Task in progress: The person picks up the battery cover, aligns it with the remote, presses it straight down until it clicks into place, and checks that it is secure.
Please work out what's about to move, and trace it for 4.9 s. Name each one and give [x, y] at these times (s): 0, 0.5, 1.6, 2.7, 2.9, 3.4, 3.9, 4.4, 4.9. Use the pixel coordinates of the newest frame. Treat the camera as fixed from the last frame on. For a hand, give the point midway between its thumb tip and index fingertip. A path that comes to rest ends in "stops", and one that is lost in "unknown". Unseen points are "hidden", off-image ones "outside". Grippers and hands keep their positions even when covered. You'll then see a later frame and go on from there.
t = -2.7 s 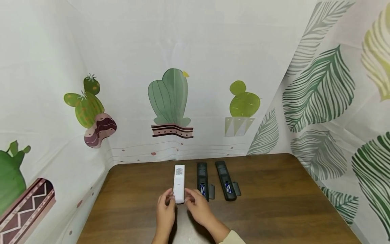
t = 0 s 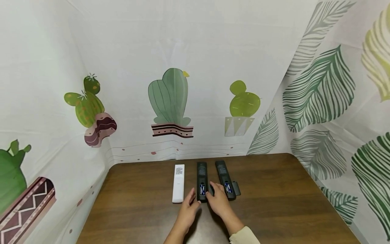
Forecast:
black battery cover: [212, 189] [211, 190] [211, 190] [204, 192] [203, 192] [203, 191] [204, 190] [205, 188] [205, 187]

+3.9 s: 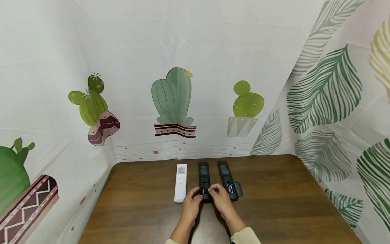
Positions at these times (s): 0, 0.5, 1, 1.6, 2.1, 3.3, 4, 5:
black battery cover: [206, 190] [207, 188] [207, 187] [209, 186] [210, 186] [213, 186] [212, 183] [206, 188]

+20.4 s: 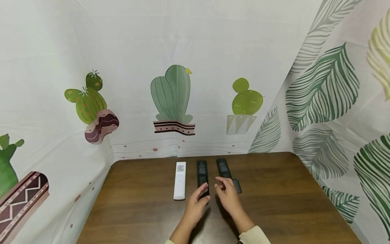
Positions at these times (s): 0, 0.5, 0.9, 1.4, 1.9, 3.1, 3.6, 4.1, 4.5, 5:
left hand: [209, 191] [212, 190] [213, 190] [215, 189] [218, 191] [223, 193] [225, 193] stops
right hand: [217, 182] [222, 182] [225, 182] [230, 181] [234, 182] stops

